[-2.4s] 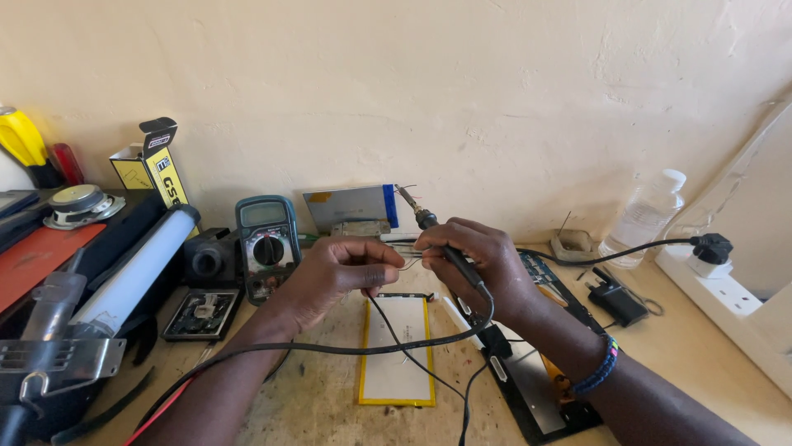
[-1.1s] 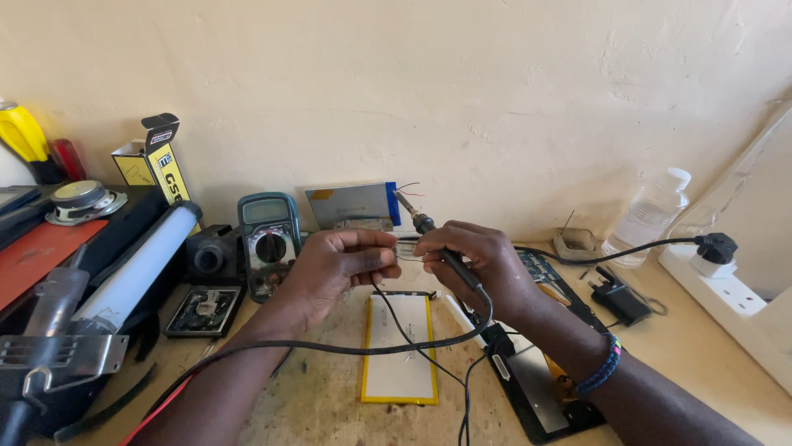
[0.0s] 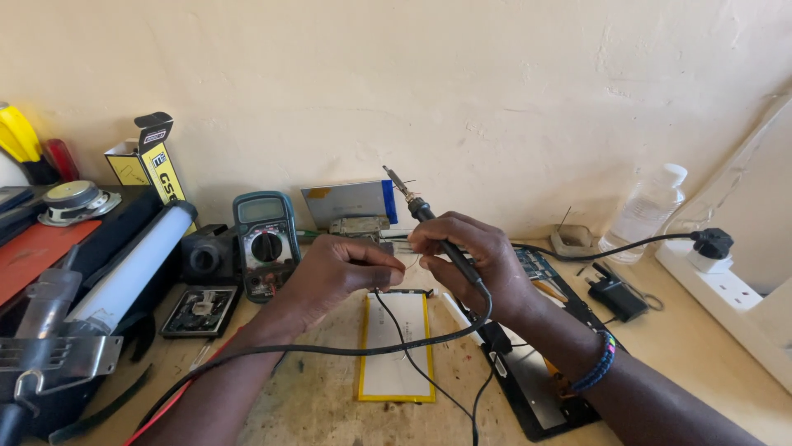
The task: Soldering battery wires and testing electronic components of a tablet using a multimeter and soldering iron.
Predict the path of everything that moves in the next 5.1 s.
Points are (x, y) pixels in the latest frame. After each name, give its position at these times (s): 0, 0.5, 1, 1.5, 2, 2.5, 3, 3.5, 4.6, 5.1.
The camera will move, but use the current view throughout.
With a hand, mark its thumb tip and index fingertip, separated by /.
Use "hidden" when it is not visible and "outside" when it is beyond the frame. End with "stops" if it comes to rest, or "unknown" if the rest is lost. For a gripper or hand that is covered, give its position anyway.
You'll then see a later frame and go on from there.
black soldering iron: (436, 229) (435, 233) (456, 216) (459, 229) (454, 229) (453, 238) stops
left hand: (396, 276)/(405, 260) (399, 266)/(405, 254) (389, 282)/(397, 278) (395, 284)/(403, 283) (399, 284)/(403, 284) (398, 288)/(398, 288) (398, 285)/(399, 288) (398, 284)/(399, 290) (399, 283)/(403, 282) (399, 285)/(404, 283)
right hand: (419, 256)/(412, 241) (421, 257)/(411, 243) (454, 216)/(436, 204) (458, 199)/(440, 224) (451, 212)/(438, 226) (451, 227)/(441, 232) stops

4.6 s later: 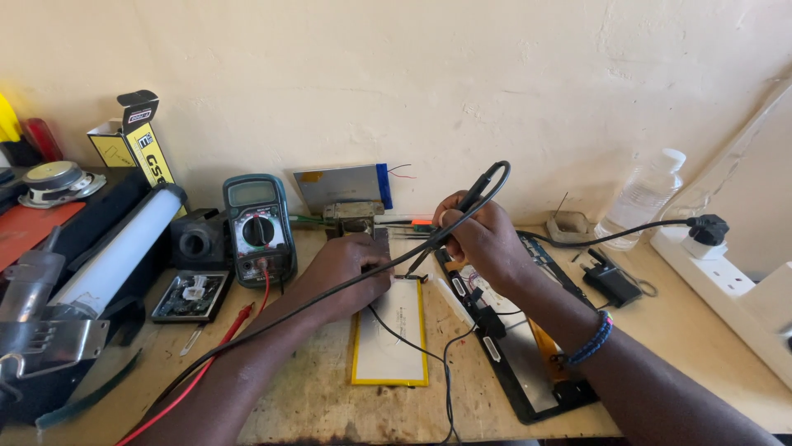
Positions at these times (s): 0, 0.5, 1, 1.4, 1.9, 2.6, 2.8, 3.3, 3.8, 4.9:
black soldering iron: (448, 228) (450, 225) (449, 224) (451, 222) (450, 218) (451, 215) (453, 212) (453, 210) (452, 213) (435, 225)
thin black adapter cable: (395, 333) (394, 334) (395, 334) (393, 333) (393, 333) (408, 344) stops
left hand: (393, 272)/(396, 271) (392, 273)/(397, 271) (392, 274)/(397, 274) (380, 260)/(394, 259) (369, 263)/(377, 259) (373, 262)/(374, 266) (401, 276)/(394, 280) (410, 266)/(400, 274) (382, 258)/(383, 263) (362, 276)/(366, 264)
right hand: (446, 214)/(430, 217) (448, 211)/(432, 217) (451, 211)/(433, 216) (451, 203)/(436, 210) (455, 201)/(437, 209) (453, 200)/(437, 208) (455, 198)/(440, 204) (456, 198)/(441, 206) (456, 199)/(441, 207) (435, 213)/(419, 221)

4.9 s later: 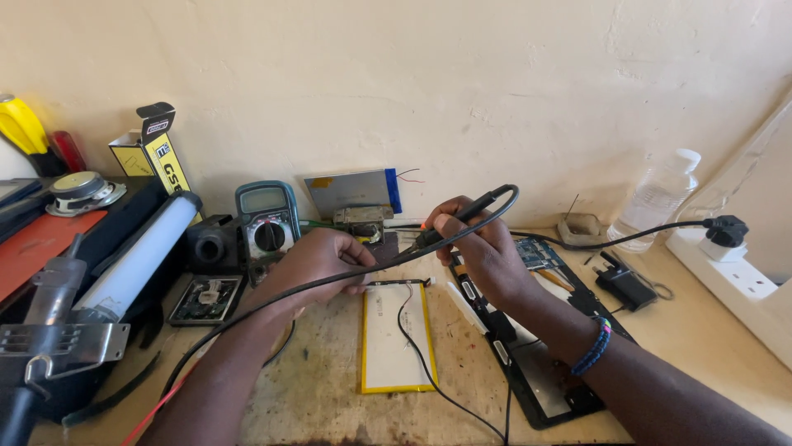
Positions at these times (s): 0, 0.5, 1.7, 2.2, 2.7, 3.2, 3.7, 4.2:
black soldering iron: (443, 228) (452, 217) (451, 223) (442, 234) (434, 240) stops
left hand: (371, 280)/(376, 268) (401, 269)/(404, 275) (378, 268)/(384, 275) (380, 274)/(388, 277) (382, 278)/(388, 280) (379, 280)/(384, 277) stops
right hand: (443, 217)/(428, 224) (453, 206)/(437, 213) (448, 211)/(432, 217) (443, 223)/(428, 231) (435, 228)/(418, 236) (426, 232)/(411, 239) stops

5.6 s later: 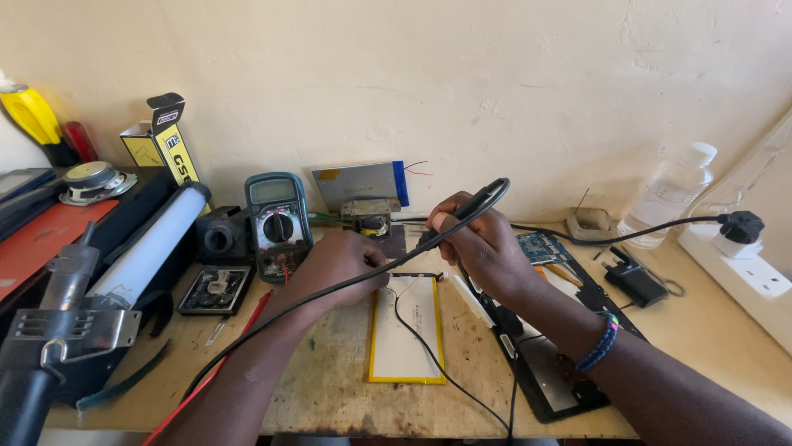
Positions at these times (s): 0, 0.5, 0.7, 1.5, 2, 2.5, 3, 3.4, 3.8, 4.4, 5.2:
black soldering iron: (441, 229) (456, 213) (466, 191) (148, 228) (159, 270) hidden hidden hidden hidden hidden hidden
black power adapter: (636, 282) (636, 282) (636, 282) (636, 282) (636, 282) (636, 282) (636, 282) (636, 282) (662, 263) (709, 227) outside
thin black adapter cable: (420, 337) (446, 325) stops
left hand: (393, 271)/(390, 273) (391, 239)/(387, 245) (409, 242)/(382, 281) (468, 228)/(441, 253) (431, 207)/(419, 234) (434, 200)/(427, 222) (498, 159)/(497, 186) (558, 195)/(569, 195) (672, 301)/(648, 280) (702, 239)/(724, 224) outside
right hand: (441, 215)/(424, 223) (453, 201)/(441, 208) (467, 181)/(455, 190) (194, 231)/(189, 222) (202, 260)/(174, 253) (416, 160)/(408, 157) (543, 115)/(531, 115) (625, 129)/(612, 130) (589, 145)/(572, 141) (572, 144)/(560, 146) (558, 144)/(544, 149)

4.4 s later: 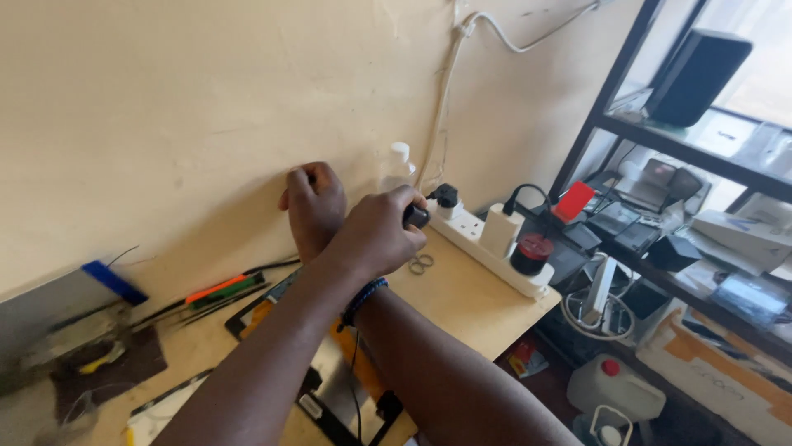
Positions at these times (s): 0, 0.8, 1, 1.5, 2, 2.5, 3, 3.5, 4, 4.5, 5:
black power adapter: (416, 217) (478, 209) (475, 210) (473, 211) (478, 216) (482, 221) (476, 224) (474, 223) (474, 224) (463, 228) (463, 228)
left hand: (413, 230)/(424, 210) (471, 202)/(492, 204) (468, 201)/(488, 203) (468, 204)/(495, 188) (463, 206)/(490, 204) (460, 221)/(483, 199) (448, 224)/(481, 212) (447, 223)/(483, 214) (448, 231)/(477, 211) (140, 263)/(159, 250) (125, 315)/(150, 323)
right hand: (292, 174)/(284, 178) (276, 180)/(268, 187) (283, 183)/(271, 189) (293, 175)/(279, 178) (296, 178)/(285, 179) (292, 180)/(286, 182) (290, 190)/(280, 195) (294, 176)/(281, 178) (297, 175)/(290, 177) (257, 187)/(252, 191) (219, 226)/(211, 229)

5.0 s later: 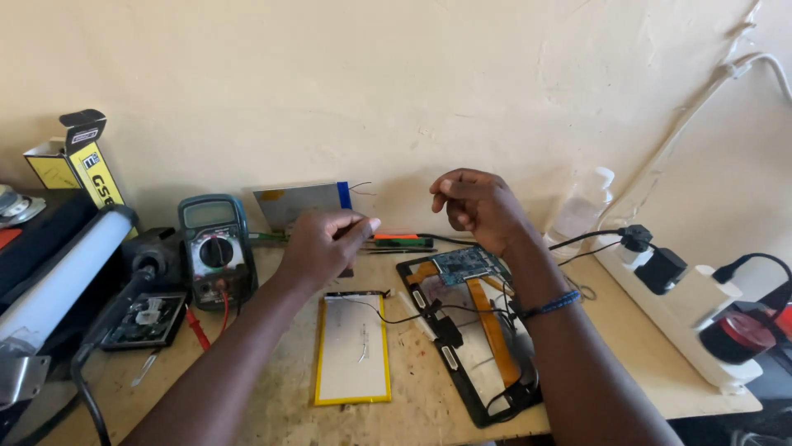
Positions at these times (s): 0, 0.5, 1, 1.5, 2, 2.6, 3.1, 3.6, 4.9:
yellow-edged tablet battery: (353, 348) (353, 348) (353, 348) (353, 348) (353, 348) (353, 348) (353, 348) (353, 348) (627, 294)
thin black adapter cable: (406, 320) (406, 320) (433, 308) (407, 217) (389, 257) (411, 227) (411, 227) (404, 215) (567, 278)
left hand: (369, 223)/(377, 236) (410, 270)/(415, 268) (422, 305)/(423, 302) (381, 233)/(386, 231) (369, 231)/(380, 231) (392, 284)/(390, 273) (386, 246)/(387, 256) (384, 233)/(390, 241) (548, 304)/(549, 308)
right hand: (443, 185)/(434, 186) (458, 218)/(445, 209) (458, 237)/(445, 229) (467, 215)/(453, 209) (433, 262)/(415, 240) (432, 220)/(426, 213) (437, 182)/(435, 171) (449, 247)/(443, 244) (610, 260)/(612, 247)

